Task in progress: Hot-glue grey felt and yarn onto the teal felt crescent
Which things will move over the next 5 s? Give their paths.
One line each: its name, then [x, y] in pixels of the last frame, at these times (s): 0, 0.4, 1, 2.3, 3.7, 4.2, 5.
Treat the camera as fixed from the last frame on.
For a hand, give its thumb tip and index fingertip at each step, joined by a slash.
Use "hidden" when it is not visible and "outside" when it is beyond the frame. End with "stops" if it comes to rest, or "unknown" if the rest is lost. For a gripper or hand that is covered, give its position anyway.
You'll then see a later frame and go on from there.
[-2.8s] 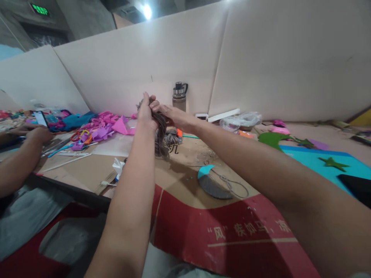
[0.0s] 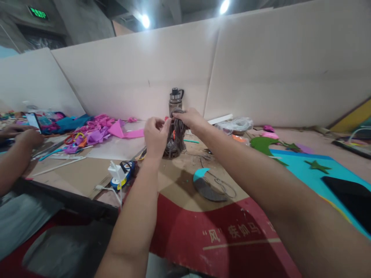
grey yarn skein: [176, 135] [166, 135] [160, 143] [169, 149] [156, 127] [174, 144] [162, 146]
left hand: [171, 121]/[164, 123] [173, 123]/[172, 126] [141, 123]/[141, 120] [169, 137]/[167, 148] [161, 115]/[175, 118] [165, 114]/[183, 121] [143, 120]/[150, 119]

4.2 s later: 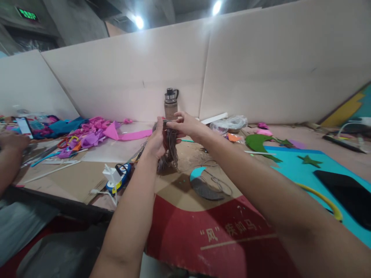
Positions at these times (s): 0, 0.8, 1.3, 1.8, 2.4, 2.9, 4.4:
grey yarn skein: [170, 145] [158, 147] [153, 146] [153, 129] [165, 125] [171, 138] [162, 132]
left hand: [159, 115]/[178, 121] [138, 121]/[145, 120] [126, 118]/[128, 117] [128, 76]/[136, 63] [152, 75]/[166, 73] [151, 113]/[176, 117] [137, 78]/[155, 84]
right hand: [167, 122]/[174, 115] [215, 125]/[209, 134] [220, 149]/[220, 157] [229, 200]/[225, 189] [167, 142]/[167, 133] [164, 120]/[168, 125] [163, 131]/[167, 136]

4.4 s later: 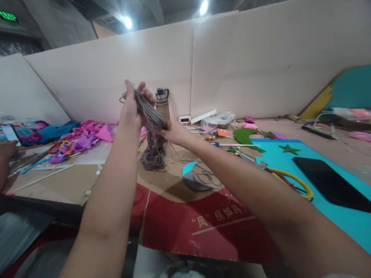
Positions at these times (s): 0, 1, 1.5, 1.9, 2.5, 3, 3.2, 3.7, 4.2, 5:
grey yarn skein: [152, 131] [156, 150] [153, 147] [148, 136] [155, 143] [160, 146] [158, 152] [158, 154] [157, 155] [157, 158]
left hand: [124, 82]/[141, 86] [158, 126]/[164, 127] [129, 112]/[134, 117] [106, 79]/[103, 88] [134, 75]/[139, 77] [150, 109]/[166, 121] [161, 118]/[164, 125] [146, 121]/[149, 119] [147, 122]/[147, 120] [129, 125]/[131, 124]
right hand: [153, 131]/[158, 135] [171, 132]/[178, 139] [215, 114]/[210, 121] [269, 110]/[272, 120] [154, 128]/[158, 122] [153, 111]/[157, 119] [155, 110]/[161, 124] [159, 148]/[164, 150] [167, 145]/[170, 145] [244, 98]/[229, 101]

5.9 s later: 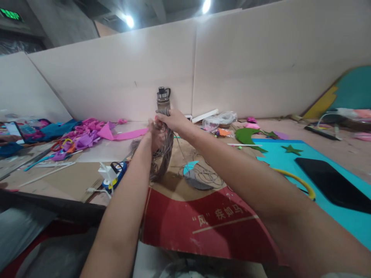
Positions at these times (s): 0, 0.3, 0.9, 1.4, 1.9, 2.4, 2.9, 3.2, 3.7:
grey yarn skein: [163, 148] [162, 147] [157, 149] [158, 146] [154, 153] [163, 152] [154, 146] [152, 146] [158, 125]
right hand: [157, 116]/[157, 123] [156, 111]/[156, 117] [166, 116]/[164, 136] [179, 145]/[179, 153] [186, 131]/[183, 137] [177, 127]/[173, 133] [194, 127]/[191, 135] [211, 123]/[211, 127] [153, 125]/[157, 132]

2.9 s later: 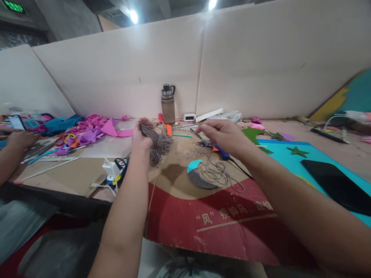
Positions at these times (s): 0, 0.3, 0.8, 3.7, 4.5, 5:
grey yarn skein: [158, 144] [156, 143] [163, 122] [168, 109] [165, 148] [164, 149]
left hand: [139, 121]/[140, 122] [120, 118]/[128, 122] [132, 78]/[151, 83] unknown
right hand: [201, 125]/[197, 133] [218, 121]/[218, 125] [159, 122]/[162, 129] [152, 62]/[155, 78] [161, 112]/[166, 117] [169, 131]/[171, 139]

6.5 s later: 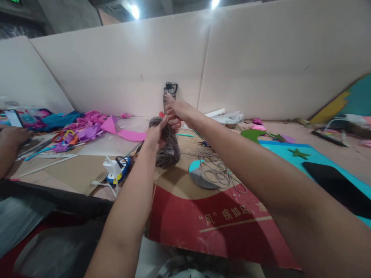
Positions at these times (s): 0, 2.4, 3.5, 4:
grey yarn skein: [167, 144] [161, 142] [164, 147] [160, 141]
left hand: [167, 113]/[175, 115] [139, 109]/[141, 110] [155, 105]/[161, 117] [155, 100]/[159, 103]
right hand: [163, 95]/[163, 111] [176, 146]/[180, 148] [270, 91]/[257, 95] [285, 99]/[273, 98]

